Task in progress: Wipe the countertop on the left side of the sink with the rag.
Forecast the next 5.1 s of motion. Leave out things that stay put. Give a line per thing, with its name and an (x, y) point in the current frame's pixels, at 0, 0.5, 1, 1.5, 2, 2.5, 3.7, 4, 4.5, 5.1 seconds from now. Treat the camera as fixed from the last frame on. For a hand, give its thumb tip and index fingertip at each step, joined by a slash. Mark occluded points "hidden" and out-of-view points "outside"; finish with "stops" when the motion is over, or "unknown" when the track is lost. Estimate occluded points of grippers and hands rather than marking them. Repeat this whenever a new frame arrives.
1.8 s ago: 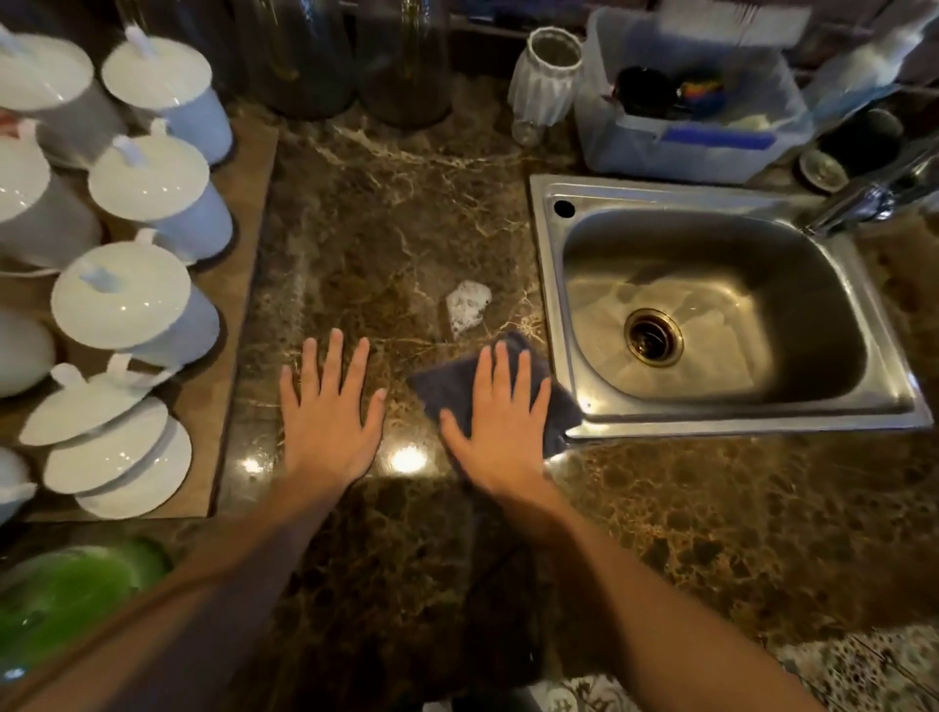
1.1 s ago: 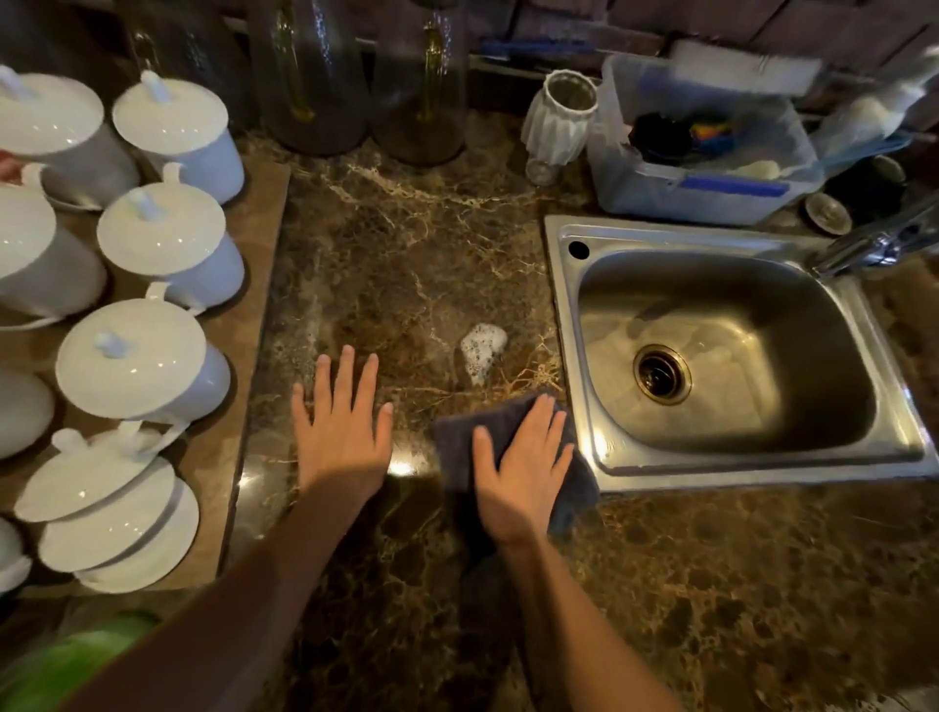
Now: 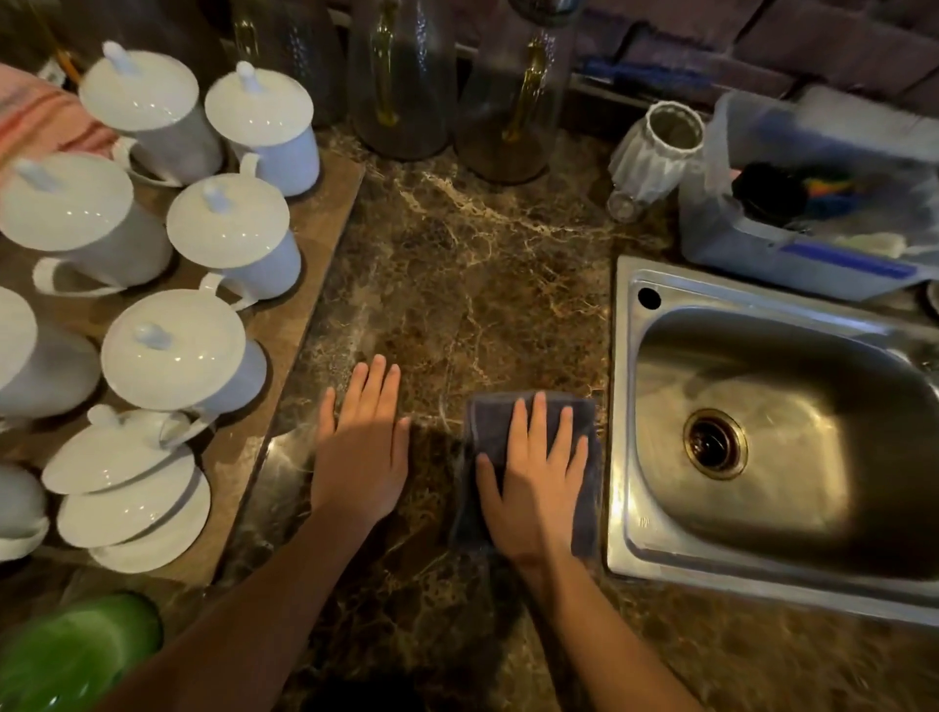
dark blue-grey rag: (528, 470) (547, 279) (472, 544) (479, 314) (444, 418) (446, 597) (497, 646) outside (362, 692) (316, 665)
left hand: (401, 414)/(390, 368) (399, 414)/(391, 366) (377, 399)/(376, 361) (346, 448)/(348, 399) (340, 447)/(343, 395) (325, 525)/(328, 466) (317, 540)/(323, 480) (295, 628)/(312, 552) outside outside/(299, 662)
right hand: (482, 454)/(522, 407) (506, 275)/(515, 228) (416, 587)/(406, 500) (439, 305)/(447, 260) (404, 457)/(373, 398) (404, 641)/(358, 594) (454, 684)/(435, 598) outside/(436, 631) (381, 641)/(368, 602) outside/(371, 666)

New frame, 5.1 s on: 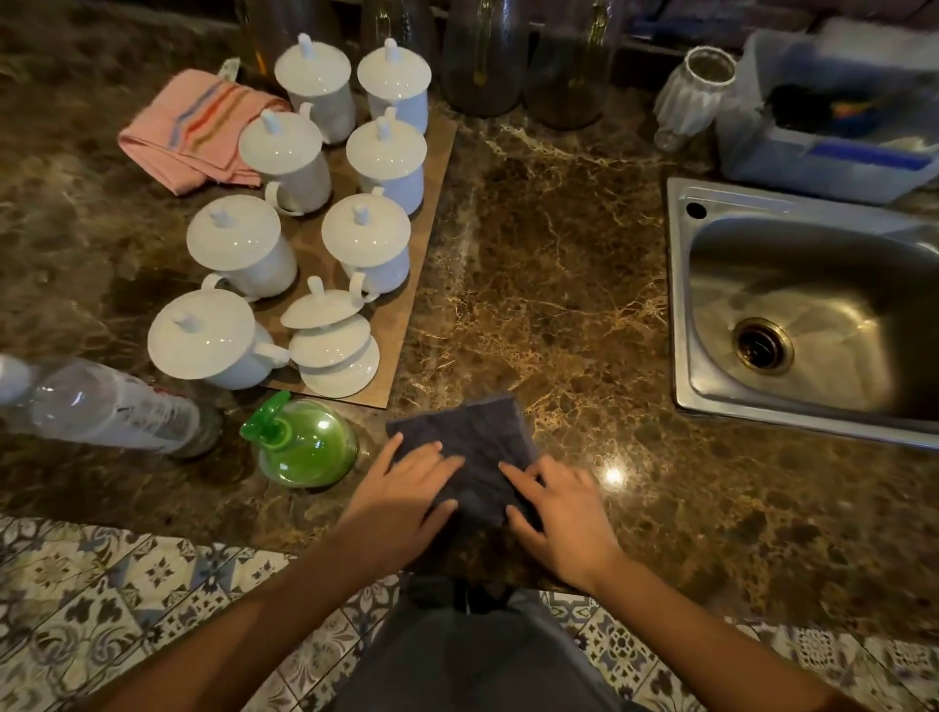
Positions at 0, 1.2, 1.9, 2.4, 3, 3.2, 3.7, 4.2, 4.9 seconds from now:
dark blue-grey rag: (467, 458) (452, 439) (468, 315) (458, 377) (474, 285) (486, 378) (479, 313) (486, 230) (482, 377)
left hand: (450, 500)/(451, 462) (490, 434)/(468, 384) (502, 314)/(482, 275) (494, 364)/(480, 323) (505, 279)/(490, 239) (523, 379)/(511, 332) (513, 289)/(464, 260) (524, 224)/(501, 179) (516, 342)/(483, 315)
right hand: (507, 504)/(503, 466) (554, 359)/(562, 321) (559, 329)/(573, 292) (577, 318)/(587, 285) (580, 318)/(593, 280) (582, 315)/(594, 279) (583, 313)/(594, 279) (585, 309)/(593, 276) (632, 283)/(647, 251)

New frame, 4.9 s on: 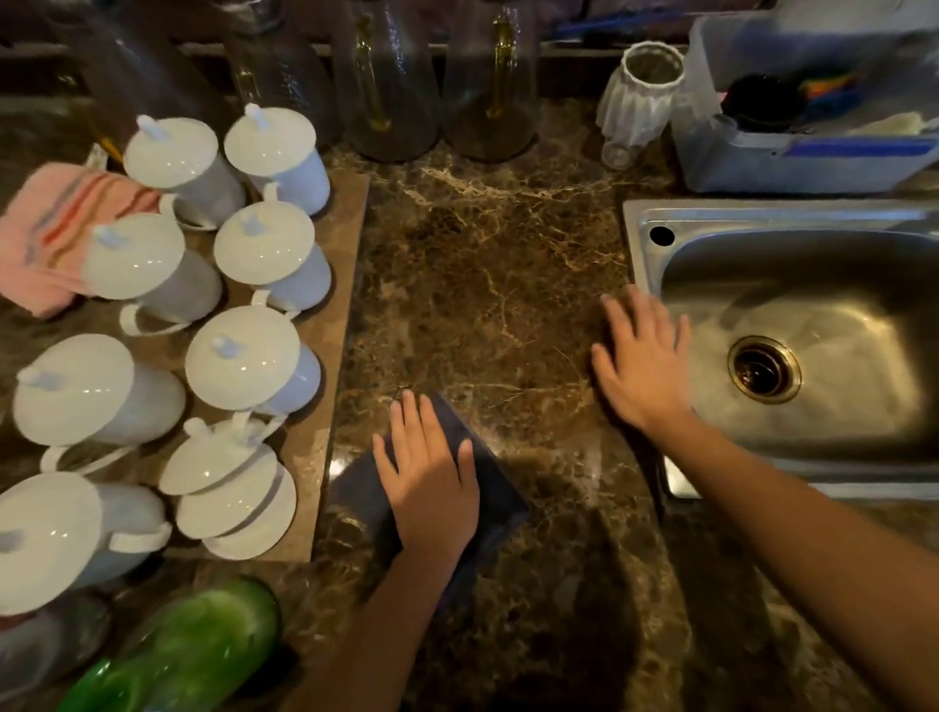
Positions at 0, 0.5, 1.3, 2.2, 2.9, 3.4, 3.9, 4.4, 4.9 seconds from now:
dark blue-grey rag: (428, 492) (449, 274) (559, 556) (650, 591) (826, 541) (670, 410) (675, 411) (663, 391) (635, 303)
left hand: (463, 442)/(423, 409) (487, 243)/(479, 208) (575, 503)/(580, 449) (486, 466)/(476, 427) (588, 412)/(570, 365) stops
right hand: (595, 344)/(608, 300) (614, 335)/(633, 295) (612, 438)/(599, 400) (585, 623)/(592, 539) (783, 512)/(801, 463) (632, 383)/(663, 339) (627, 400)/(637, 354) (622, 381)/(636, 338) (611, 291)/(633, 251)

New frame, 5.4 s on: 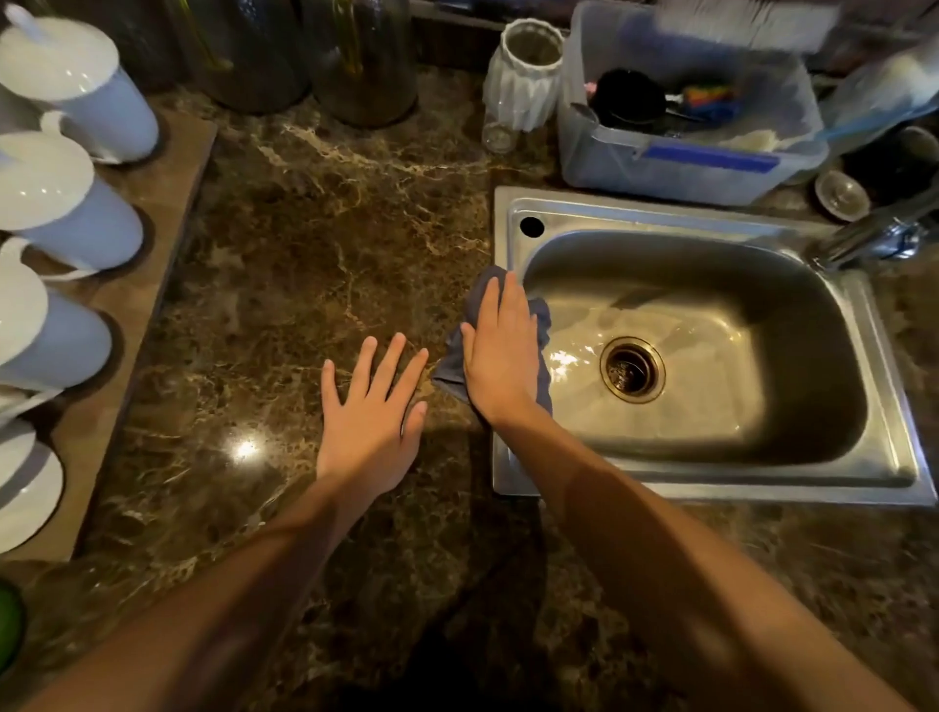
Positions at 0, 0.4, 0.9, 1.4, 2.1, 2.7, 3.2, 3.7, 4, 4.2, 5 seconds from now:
dark blue-grey rag: (494, 349) (591, 493) (585, 506) (564, 502) (656, 512) (799, 528) (903, 412) (915, 447) (905, 371) (931, 468) (906, 385)
left hand: (418, 400)/(417, 352) (421, 401)/(417, 352) (420, 402)/(418, 353) (485, 403)/(483, 356) (567, 470)/(547, 442) (732, 489)/(712, 434) (734, 484)/(717, 435) (739, 492)/(709, 440) (747, 500)/(705, 443) (742, 499)/(706, 443) (745, 499)/(699, 452)
right hand: (467, 325)/(495, 281) (542, 507)/(545, 453) (540, 506)/(550, 451) (514, 494)/(518, 448) (616, 519)/(611, 477) (759, 519)/(754, 470) (862, 396)/(880, 358) (876, 433)/(883, 398) (857, 359)/(884, 324) (894, 455)/(887, 419) (858, 381)/(867, 340)

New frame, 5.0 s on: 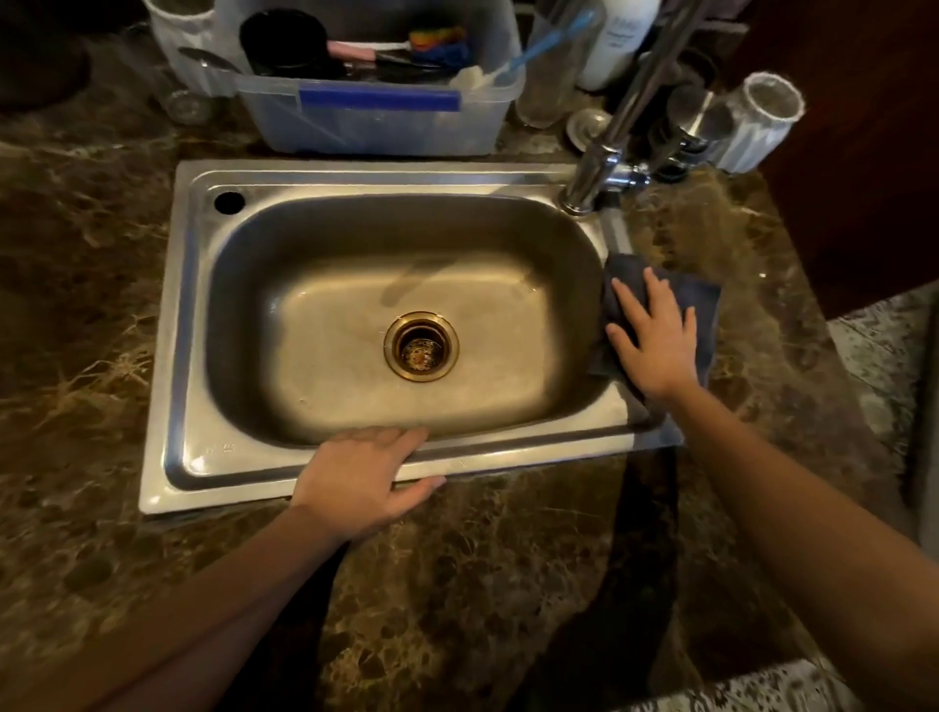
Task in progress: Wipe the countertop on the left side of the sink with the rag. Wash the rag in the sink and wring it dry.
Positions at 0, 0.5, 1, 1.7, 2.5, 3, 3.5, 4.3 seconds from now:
dark blue-grey rag: (656, 323) (622, 561) (573, 636) (385, 703) (464, 676) (582, 456) hidden outside
left hand: (443, 473)/(434, 427) (437, 478)/(434, 422) (175, 630)/(210, 546) (160, 596)/(181, 516) (379, 557)/(411, 506) (530, 463)/(559, 340) unknown
right hand: (613, 325)/(619, 281) (575, 542)/(599, 487) (545, 632)/(547, 567) outside (448, 599)/(426, 567) (643, 386)/(648, 414) unknown

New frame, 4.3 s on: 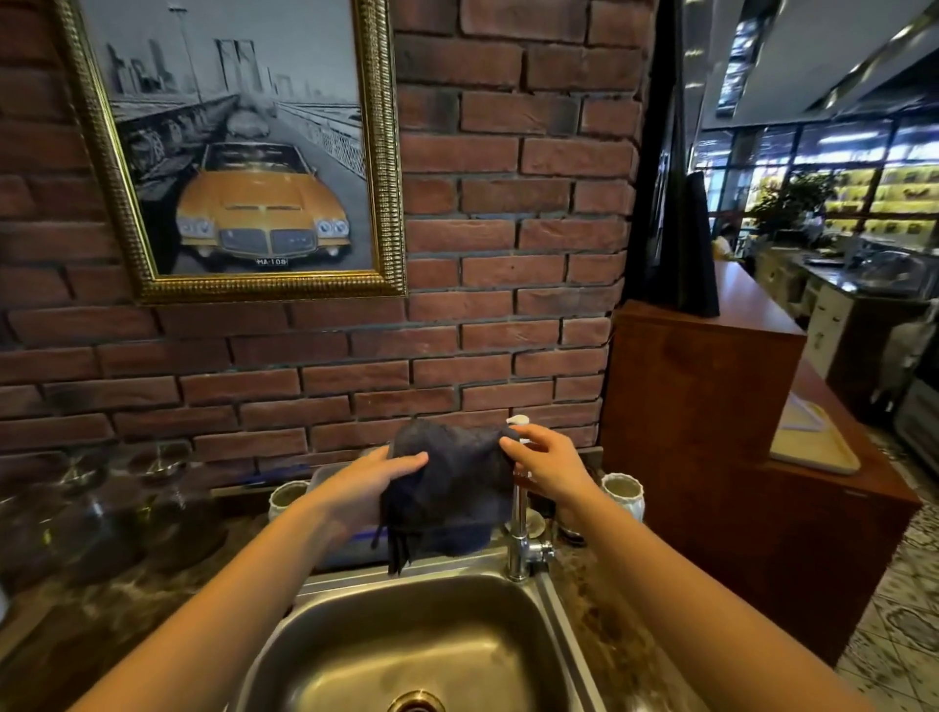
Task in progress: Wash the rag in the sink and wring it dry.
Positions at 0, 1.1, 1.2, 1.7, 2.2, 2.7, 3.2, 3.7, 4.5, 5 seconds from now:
dark blue-grey rag: (448, 484) (453, 507) (456, 510) (483, 474) (472, 484) (435, 494) (430, 512) (452, 571) (440, 566) (447, 562)
left hand: (433, 455)/(437, 449) (415, 479)/(418, 472) (415, 480)/(420, 473) (391, 489)/(437, 544) (396, 471)/(427, 481) (397, 465)/(375, 427) (396, 481)/(399, 447) (430, 530)/(441, 538) (427, 536)/(441, 539) (431, 531)/(443, 531)
right hand: (502, 445)/(496, 435) (506, 435)/(507, 445) (502, 441)/(506, 444) (491, 416)/(506, 423) (501, 420)/(522, 423) (493, 446)/(481, 424) (494, 475)/(486, 449) (503, 511)/(498, 523) (545, 518)/(541, 537) (548, 519)/(539, 535)

